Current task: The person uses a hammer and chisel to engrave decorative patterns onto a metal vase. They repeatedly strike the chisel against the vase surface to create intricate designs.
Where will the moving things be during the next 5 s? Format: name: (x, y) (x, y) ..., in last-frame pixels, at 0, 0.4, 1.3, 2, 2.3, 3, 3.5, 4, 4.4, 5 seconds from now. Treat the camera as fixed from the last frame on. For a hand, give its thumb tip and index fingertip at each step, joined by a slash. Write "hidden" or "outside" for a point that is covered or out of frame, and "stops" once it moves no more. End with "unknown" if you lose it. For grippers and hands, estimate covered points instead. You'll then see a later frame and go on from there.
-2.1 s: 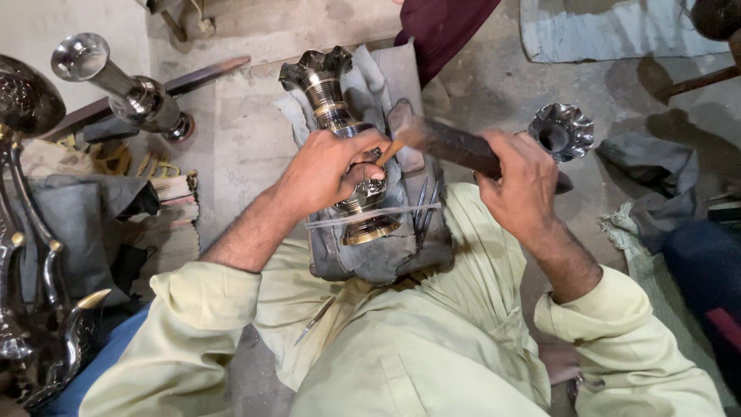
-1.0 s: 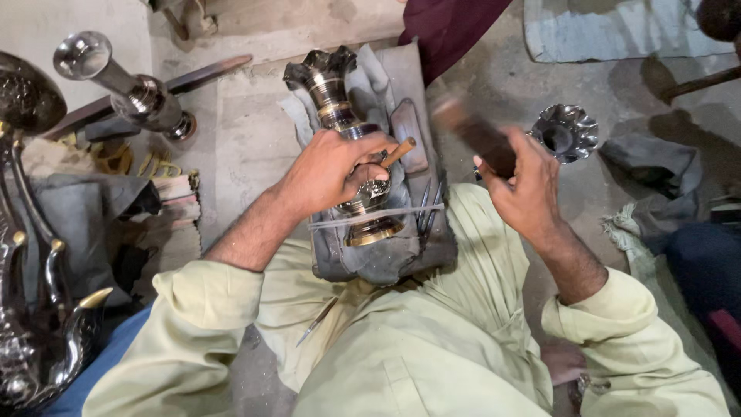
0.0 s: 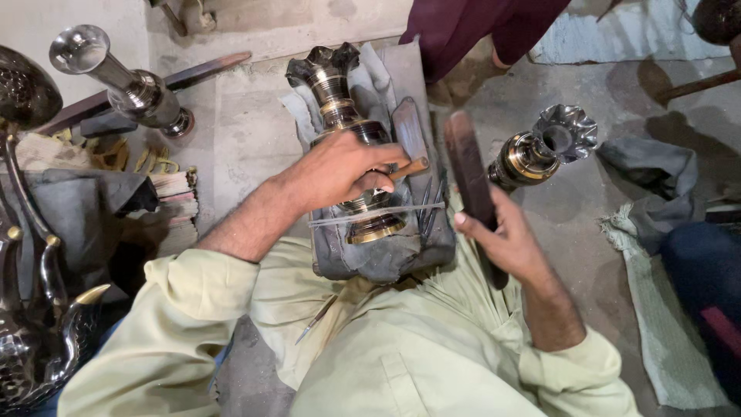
dark wooden striking stick: (477, 199) (490, 210) (497, 200) (510, 203) (482, 211) (485, 211) (481, 219) (460, 220) (453, 183) (435, 95)
small orange-handled chisel: (402, 173) (403, 175) (405, 170) (403, 180) (406, 178) (402, 181) (398, 170) (397, 158) (345, 180) (337, 187)
left hand: (394, 187)/(403, 160) (392, 191)/(402, 165) (394, 191)/(404, 163) (376, 189)/(407, 164) (382, 190)/(405, 168) (383, 197)/(405, 170) (389, 188)/(399, 164) (391, 179)/(397, 153) (359, 183)/(338, 170) (353, 170)/(335, 172)
right hand: (459, 218)/(464, 198) (468, 218)/(495, 190) (476, 209)/(501, 180) (481, 211)/(504, 189) (475, 223)/(489, 189) (482, 228)/(491, 197) (479, 236)/(488, 205) (451, 247)/(457, 226) (446, 215)/(453, 190) (420, 106)/(404, 93)

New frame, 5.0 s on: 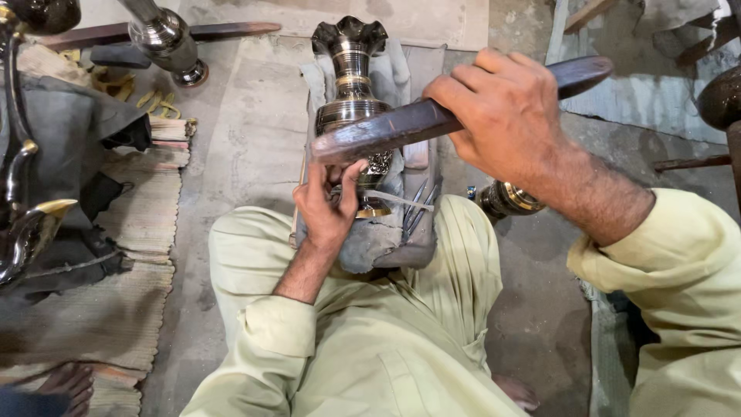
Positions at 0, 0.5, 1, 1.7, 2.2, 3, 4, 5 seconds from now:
dark wooden striking stick: (461, 108) (481, 70) (471, 69) (457, 72) (473, 71) (487, 59) (458, 112) (489, 117)
small orange-handled chisel: (336, 174) (335, 171) (338, 167) (341, 169) (345, 162) (335, 165) (346, 146) (377, 152)
left hand: (356, 161)/(339, 158) (357, 159)/(339, 159) (359, 157)/(343, 151) (361, 163)/(345, 150) (365, 164)/(348, 150) (358, 162)/(341, 157) (360, 157)/(351, 128) (380, 167)/(373, 146)
right hand: (443, 114)/(434, 97) (444, 77)/(444, 76) (454, 89)/(443, 66) (458, 81)/(451, 64) (465, 88)/(448, 60) (448, 75)/(443, 67) (461, 136)/(469, 112) (489, 124)/(484, 101)

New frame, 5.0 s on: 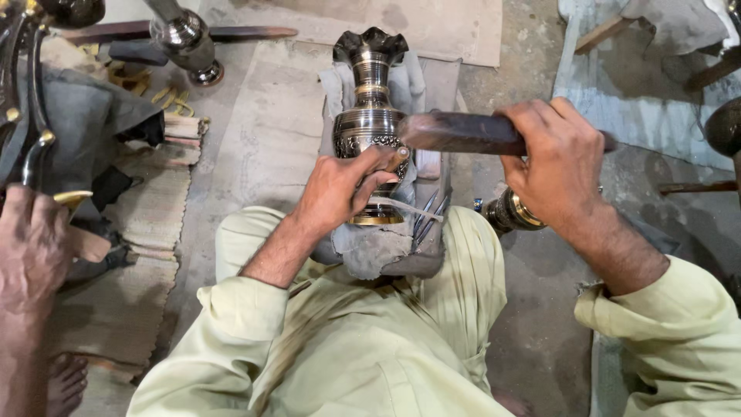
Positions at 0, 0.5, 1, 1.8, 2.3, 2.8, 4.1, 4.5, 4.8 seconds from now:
dark wooden striking stick: (506, 136) (520, 141) (518, 136) (507, 134) (523, 146) (520, 149) (435, 214) (459, 225) (478, 201)
small orange-handled chisel: (390, 161) (394, 159) (397, 162) (393, 163) (396, 165) (399, 166) (366, 179) (389, 151) (409, 165)
left hand: (392, 176)/(387, 155) (393, 175)/(396, 147) (393, 176)/(397, 150) (381, 179)/(392, 150) (377, 179)/(396, 152) (379, 180)/(399, 155) (376, 187)/(367, 167) (388, 175)/(390, 141) (407, 183)/(411, 154)
right hand: (505, 142)/(503, 119) (513, 151)/(510, 124) (505, 147)/(519, 128) (510, 146)/(510, 121) (520, 151)/(516, 132) (514, 160)/(515, 140) (410, 232)/(418, 219) (447, 233)/(439, 209) (461, 223)/(471, 200)

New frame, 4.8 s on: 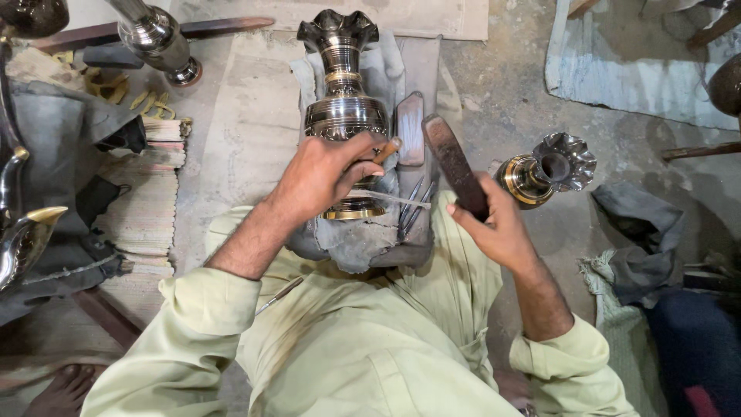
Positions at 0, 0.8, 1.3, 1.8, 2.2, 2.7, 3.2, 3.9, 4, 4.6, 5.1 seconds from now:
dark wooden striking stick: (463, 183) (485, 154) (521, 140) (490, 160) (507, 153) (493, 155) (479, 168) (488, 132) (480, 119) (500, 117) (534, 101)
small orange-handled chisel: (383, 153) (388, 149) (390, 153) (390, 152) (392, 155) (393, 152) (357, 140) (372, 154) (372, 154) (377, 154) (380, 156)
left hand: (383, 172)/(384, 142) (365, 165)/(387, 140) (373, 164)/(387, 141) (374, 165)/(386, 145) (378, 170)/(389, 145) (383, 168)/(392, 145) (365, 157)/(369, 126) (369, 170)/(368, 139) (367, 171)/(369, 142) (365, 168)/(373, 140) (372, 170)/(378, 141)
right hand: (447, 207)/(456, 183) (487, 174)/(488, 141) (490, 158)/(510, 137) (489, 173)/(489, 142) (485, 163)/(505, 147) (497, 171)/(499, 144) (487, 185)/(486, 151) (493, 139)/(477, 112) (485, 132)/(478, 105) (493, 135)/(502, 107) (496, 130)/(514, 112)

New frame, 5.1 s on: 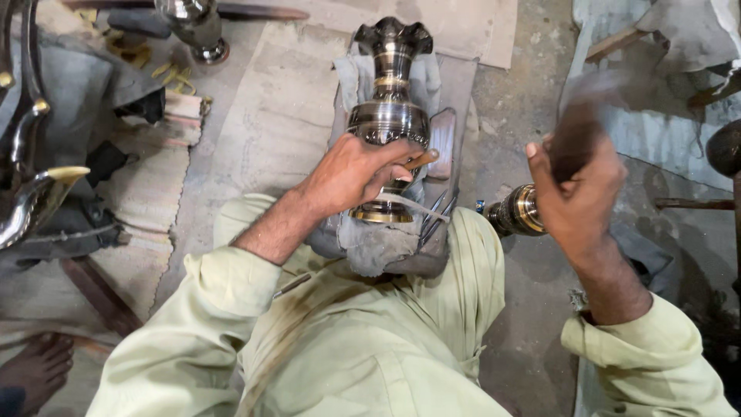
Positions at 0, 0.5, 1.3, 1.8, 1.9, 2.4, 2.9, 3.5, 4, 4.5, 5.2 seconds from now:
dark wooden striking stick: (577, 133) (539, 167) (554, 192) (480, 254) (481, 245) (446, 209) (429, 210) (451, 220) (500, 185) (543, 152) (537, 147)
small orange-handled chisel: (417, 162) (418, 162) (352, 110) (380, 135) (374, 145) (366, 180) (340, 163) (385, 138) (421, 158) (417, 155) (422, 160)
engraved metal vase with ruffled rim: (388, 122) (388, 122) (388, 122) (388, 122) (388, 122) (407, 142) (403, 140) (404, 135) (410, 131) stops
left hand: (405, 174)/(419, 147) (401, 175)/(417, 150) (365, 133)/(358, 108) (389, 155)/(381, 126) (387, 162)/(377, 133) (375, 191)/(367, 166) (355, 177)/(344, 151) (390, 160)/(389, 126) (418, 176)/(424, 144) (412, 173)/(413, 148) (418, 174)/(424, 145)
right hand: (534, 154)/(555, 141) (542, 181)/(536, 148) (546, 200)/(538, 184) (457, 256)/(461, 242) (449, 250)/(460, 241) (413, 240)/(431, 222) (414, 238)/(427, 220) (419, 234)/(431, 219) (488, 202)/(507, 192) (541, 160)/(537, 137) (540, 159)/(548, 142)

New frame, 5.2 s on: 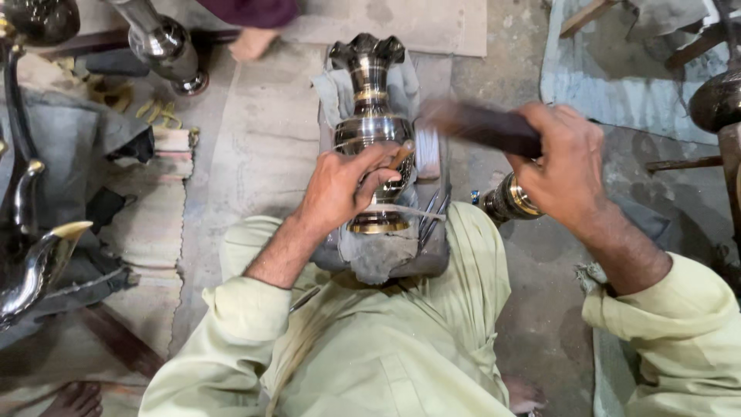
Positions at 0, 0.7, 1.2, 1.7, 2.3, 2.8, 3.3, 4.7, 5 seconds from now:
dark wooden striking stick: (507, 132) (508, 179) (499, 162) (519, 135) (518, 123) (527, 138) (544, 152) (527, 149) (520, 146)
small orange-handled chisel: (396, 159) (384, 134) (398, 152) (401, 151) (402, 152) (401, 149) (397, 150) (410, 158) (409, 161)
left hand: (394, 173)/(396, 144) (384, 152)/(386, 118) (393, 168)/(401, 137) (398, 168)/(395, 140) (395, 169)/(398, 142) (385, 167)/(399, 139) (392, 165)/(400, 137) (392, 172)/(406, 147) (390, 170)/(407, 146)
right hand: (512, 144)/(517, 126) (488, 210)/(490, 188) (485, 182)/(505, 165) (516, 145)/(515, 124) (519, 139)/(528, 120) (524, 145)/(523, 124) (532, 168)/(526, 139) (531, 162)/(529, 140) (526, 160)/(529, 137)

